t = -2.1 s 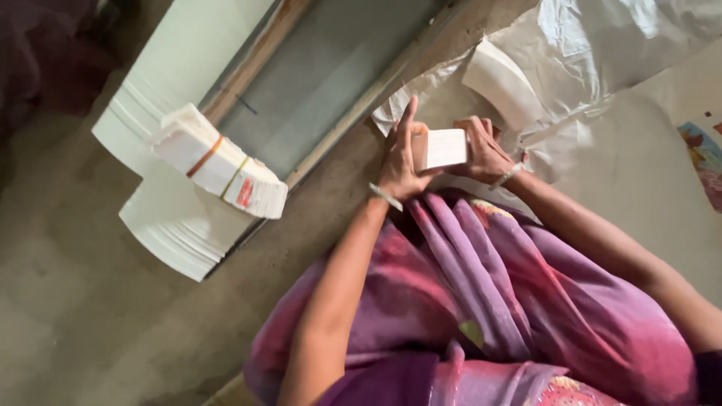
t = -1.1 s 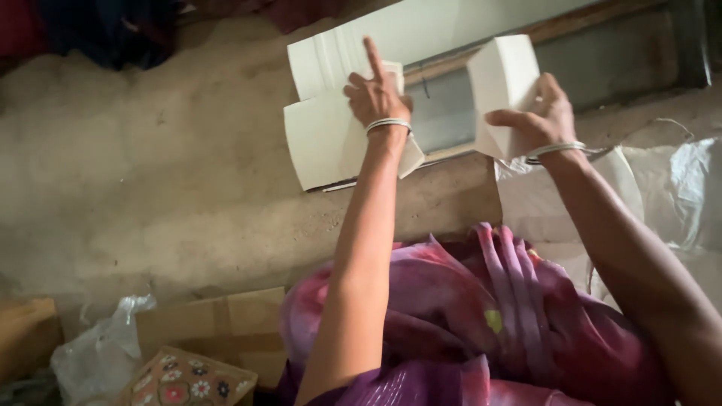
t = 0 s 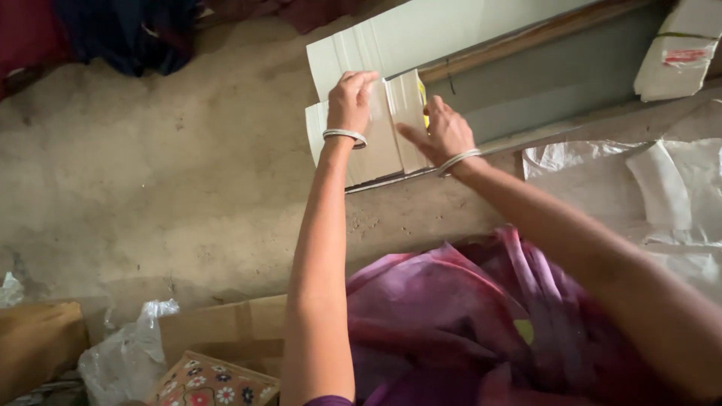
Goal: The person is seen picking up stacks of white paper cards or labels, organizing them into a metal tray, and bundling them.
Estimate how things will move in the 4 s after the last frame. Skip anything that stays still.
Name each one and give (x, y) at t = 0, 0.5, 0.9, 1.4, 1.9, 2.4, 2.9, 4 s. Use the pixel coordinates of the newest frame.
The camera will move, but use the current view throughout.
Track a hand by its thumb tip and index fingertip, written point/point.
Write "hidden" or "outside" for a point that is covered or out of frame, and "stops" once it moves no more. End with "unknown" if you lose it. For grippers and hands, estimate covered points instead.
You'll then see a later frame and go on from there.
stack of white cards with yellow printed face: (408, 118) (412, 114) (419, 110) (423, 114) (425, 117) (430, 110) (461, 98) (424, 119)
left hand: (365, 82)/(373, 72) (393, 86)/(387, 71) (427, 147)/(422, 105) (416, 141)/(402, 102) (404, 134)/(405, 109) (396, 141)/(413, 122) (398, 140)/(409, 124) (396, 135)/(390, 106)
right hand: (403, 129)/(433, 108) (409, 167)/(435, 105) (433, 145)/(445, 118) (422, 141)/(445, 127) (417, 140)/(454, 114) (413, 142)/(455, 104) (471, 124)/(485, 77) (442, 105)/(422, 73)

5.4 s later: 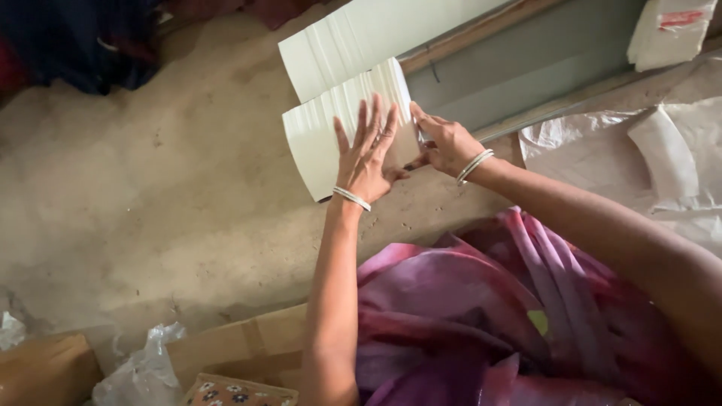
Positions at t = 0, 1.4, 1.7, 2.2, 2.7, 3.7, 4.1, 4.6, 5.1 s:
stack of white cards with yellow printed face: (397, 113) (352, 123) stops
curved stack of white cards: (664, 152) (607, 151) (608, 148) (615, 155) (585, 154) (403, 120) (389, 116) (390, 99) (383, 109)
left hand: (408, 183)/(397, 107) (530, 177)/(568, 124) (560, 189)/(557, 122) (558, 184)/(569, 106) (535, 188)/(569, 126) (374, 166)/(356, 120) (383, 166)/(366, 126) (382, 148)/(363, 109) (377, 127)/(370, 100)
right hand: (418, 161)/(414, 105) (570, 192)/(581, 146) (563, 181)/(558, 142) (557, 191)/(583, 148) (570, 190)/(577, 151) (406, 89)/(386, 100) (396, 74)/(371, 74) (408, 124)/(426, 68) (406, 157)/(417, 83)

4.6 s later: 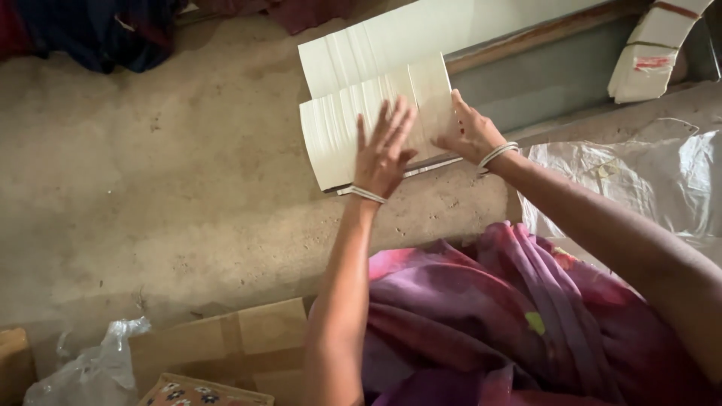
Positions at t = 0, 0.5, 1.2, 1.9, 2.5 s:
rubber-banded bundle of white labels with red mark: (654, 43) (654, 43) (654, 43) (608, 62) (458, 99)
left hand: (418, 147)/(412, 107) (414, 130)/(413, 104) (411, 117)/(406, 93) (446, 134)/(444, 99) (386, 109)/(366, 83)
right hand: (440, 135)/(461, 90) (433, 164)/(457, 98) (446, 159)/(454, 109) (581, 84)/(644, 35) (481, 119)/(488, 70)

